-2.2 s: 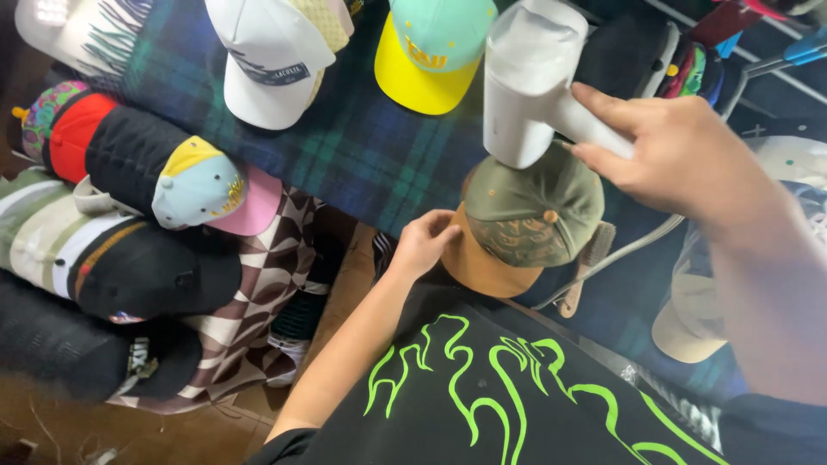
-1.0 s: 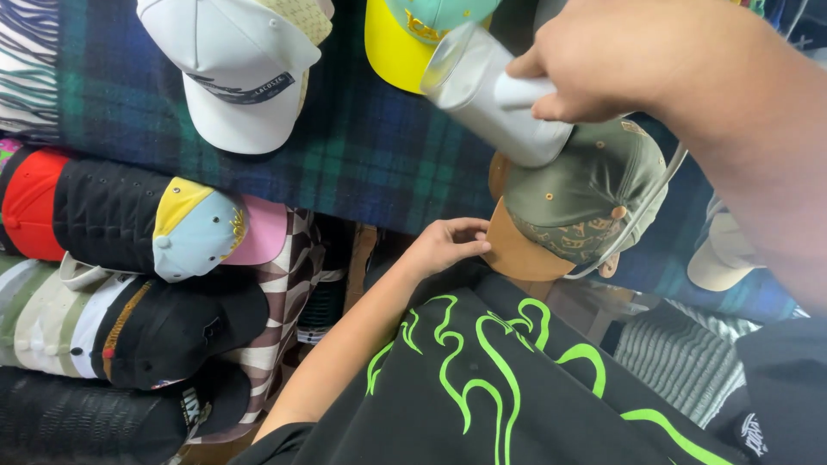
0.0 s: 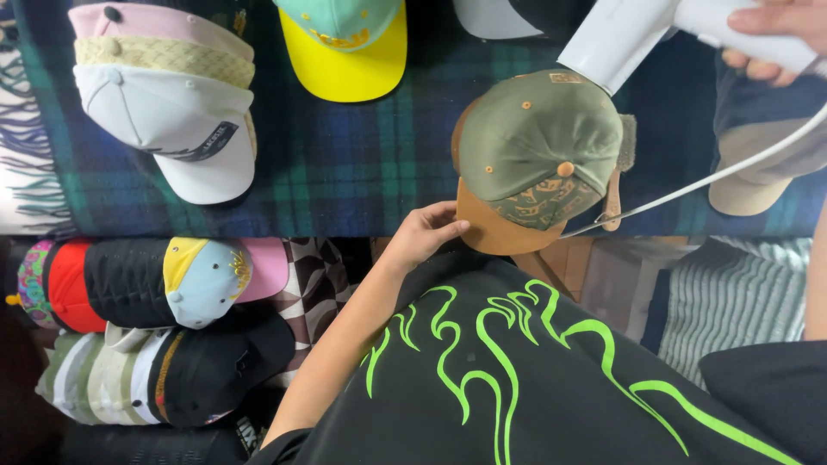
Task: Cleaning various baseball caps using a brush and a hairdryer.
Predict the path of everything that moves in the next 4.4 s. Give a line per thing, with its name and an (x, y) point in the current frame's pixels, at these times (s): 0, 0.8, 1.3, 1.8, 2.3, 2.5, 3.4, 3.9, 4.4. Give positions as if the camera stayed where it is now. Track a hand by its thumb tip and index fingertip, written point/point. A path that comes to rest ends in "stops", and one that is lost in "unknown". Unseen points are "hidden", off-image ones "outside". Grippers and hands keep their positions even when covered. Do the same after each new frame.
white handheld steamer (hairdryer): (640, 19) (669, 104) (647, 183) (673, 171) (649, 231) (627, 247) (556, 278) (448, 255) (476, 258)
olive green cap with tan brim: (536, 158) (532, 159) (539, 161) (530, 159) (524, 162) (525, 165) (521, 171) stops
left hand: (479, 226)/(476, 206) (487, 208)/(483, 206) (495, 210)/(486, 202) (488, 210)/(477, 202) (477, 214)/(470, 197) (467, 212)/(469, 200) (431, 216)/(463, 221) (417, 216)/(460, 224) (410, 215)/(459, 229)
right hand: (787, 31)/outside (667, 163)/(677, 135) (635, 234)/(624, 218) (635, 228)/(634, 210) (598, 282)/(617, 260) (574, 296)/(598, 274) (516, 321)/(546, 303) (461, 294)/(481, 266) (478, 302)/(503, 276)

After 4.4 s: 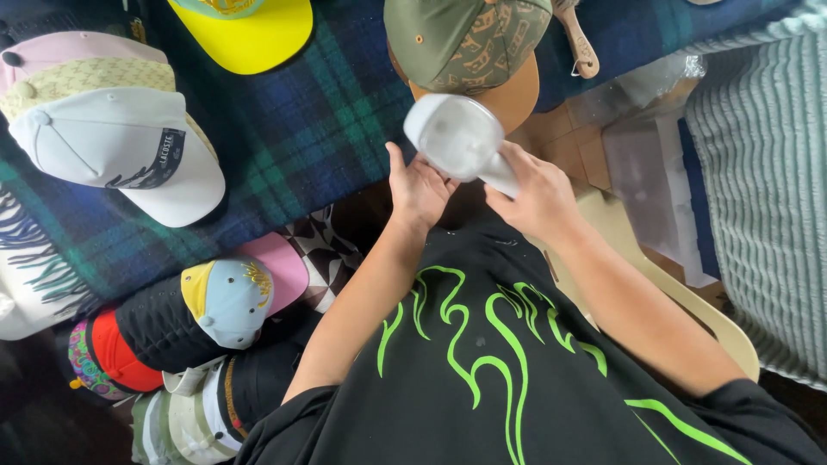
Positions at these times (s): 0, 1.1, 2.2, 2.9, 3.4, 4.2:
white handheld steamer (hairdryer): (457, 139) outside outside stops
olive green cap with tan brim: (470, 44) (470, 44) (463, 24) (488, 18) outside (481, 47)
left hand: (383, 142)/(438, 136) (395, 144)/(434, 148) (408, 72)/(400, 69) (394, 70)/(386, 48) (378, 73)/(369, 54) (389, 96)/(368, 74)
right hand: (483, 189)/(496, 152) (625, 85)/(621, 68) (571, 39)/(545, 5) (560, 61)/(550, 45) outside outside

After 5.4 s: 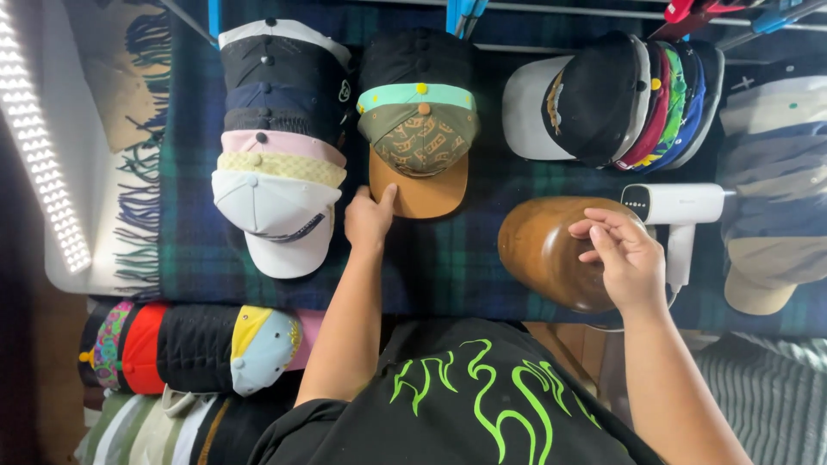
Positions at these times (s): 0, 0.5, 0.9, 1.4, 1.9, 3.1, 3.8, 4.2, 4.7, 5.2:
black cap with grey brim: (579, 101) (579, 101) (572, 104) (598, 205) (650, 309) (562, 259) (591, 275) (596, 272) (583, 268) (555, 253)
wooden brush: (697, 301) (697, 301) (697, 301) (697, 301) (697, 301) (697, 301) (697, 301) (697, 301) (697, 301) (640, 255)
left hand: (392, 185)/(370, 189) (437, 204)/(399, 166) (430, 233)/(418, 205) (487, 231)/(488, 196) (581, 302)/(567, 279) (523, 314)/(509, 316) (610, 248)/(610, 220) (601, 248)/(602, 219) (592, 217)/(582, 198) (532, 312)/(502, 284)
right hand: (596, 226)/(587, 212) (615, 123)/(634, 103) (592, 102)/(610, 102) (724, 218)/(703, 210) (698, 272)/(680, 272) (596, 192)/(587, 186) (626, 256)/(633, 218) (619, 237)/(630, 206) (638, 221)/(615, 202) (616, 290)/(638, 271)

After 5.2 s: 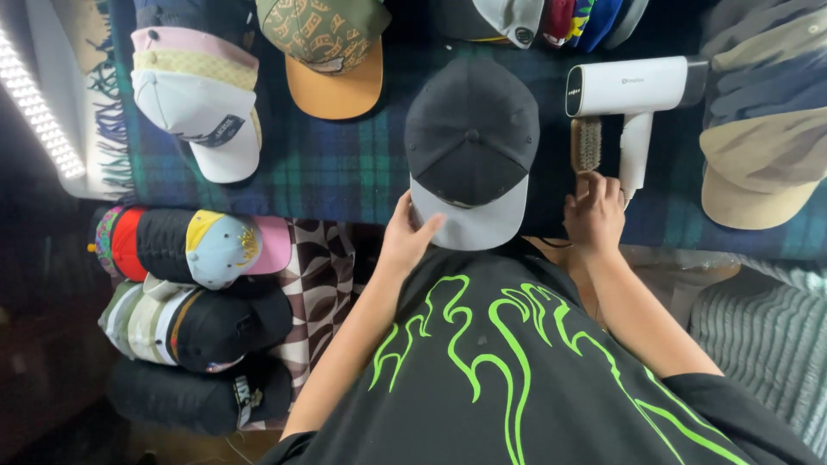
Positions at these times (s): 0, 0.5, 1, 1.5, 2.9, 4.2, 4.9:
black cap with grey brim: (470, 150) (473, 153) (481, 163) (478, 173) (478, 169) (460, 177) (463, 171)
wooden brush: (587, 155) (639, 185) (483, 261) (655, 243) (377, 178) (592, 161) (402, 210)
left hand: (437, 212)/(416, 185) (412, 192)/(393, 166) (494, 148)/(502, 107) (490, 147)/(496, 104) (488, 150)/(495, 105) (400, 112)/(442, 69) (418, 120)/(449, 76)
right hand: (570, 202)/(591, 177) (650, 212)/(658, 188) (506, 295)/(504, 261) (636, 264)/(659, 249) (421, 227)/(414, 211) (585, 183)/(585, 168) (436, 229)/(409, 204)

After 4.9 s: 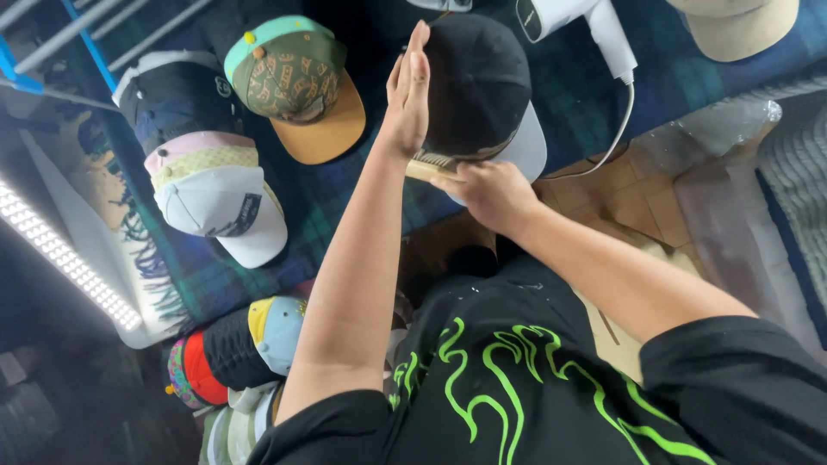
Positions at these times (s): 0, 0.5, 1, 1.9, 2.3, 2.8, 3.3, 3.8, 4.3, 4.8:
black cap with grey brim: (476, 101) (483, 105) (480, 100) (471, 97) (470, 82) (467, 81) (473, 89) (470, 93) stops
wooden brush: (437, 169) (572, 131) (479, 94) (430, 70) (385, 84) (384, 83) outside (540, 51) (560, 191) (553, 94)
left hand: (415, 61)/(422, 27) (428, 65)/(431, 29) (419, 66)/(428, 33) (463, 123)/(423, 147) (460, 119)/(431, 149) (457, 113)/(432, 168) (462, 122)/(428, 161) (461, 132)/(428, 161) (459, 138)/(429, 151) (451, 173)/(433, 172)
right hand: (475, 186)/(439, 176) (583, 183)/(580, 151) (538, 107)/(521, 87) (495, 14)/(444, 37) (404, 24)/(407, 38) (383, 78)/(388, 72) (536, 25)/(515, 12) (560, 102)/(556, 79) (601, 208)/(587, 190) (568, 122)/(565, 127)

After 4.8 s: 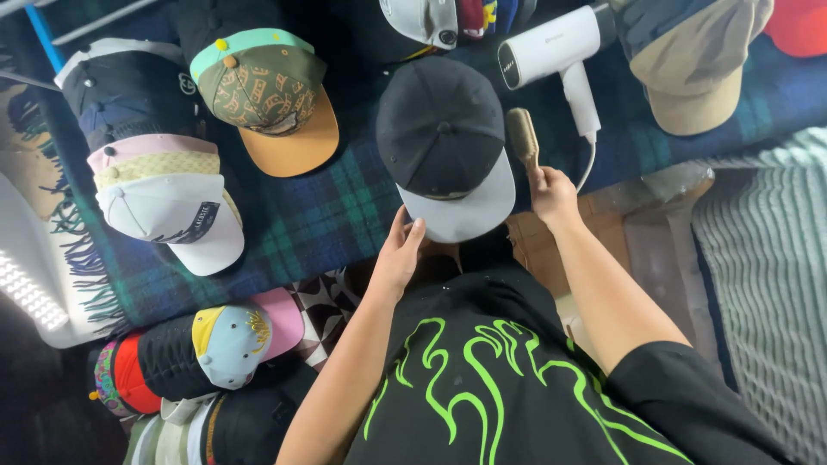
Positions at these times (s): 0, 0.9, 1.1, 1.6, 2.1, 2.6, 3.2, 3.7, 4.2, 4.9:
white handheld steamer (hairdryer): (557, 48) (563, 33) (582, 27) outside (563, 29) outside (481, 1) (422, 34) (370, 73) (290, 225)
black cap with grey brim: (445, 145) (440, 152) (443, 149) (447, 142) (447, 143) (448, 141) (454, 142) (458, 149) (463, 146) (471, 172)
left hand: (420, 218)/(403, 207) (439, 218)/(415, 218) (408, 217)/(381, 208) (450, 138)/(408, 115) (452, 140)/(408, 116) (453, 138)/(411, 118) (457, 166)/(388, 151) (433, 213)/(396, 188) (426, 233)/(398, 202) (430, 246)/(400, 212)
right hand: (536, 170)/(532, 172) (566, 98)/(575, 76) (593, 109)/(602, 60) (591, 79)/(592, 28) (587, 100)/(584, 59) (591, 81)/(587, 10) (566, 64)/outside (521, 72)/outside (465, 74)/(415, 13) (365, 190)/(340, 179)

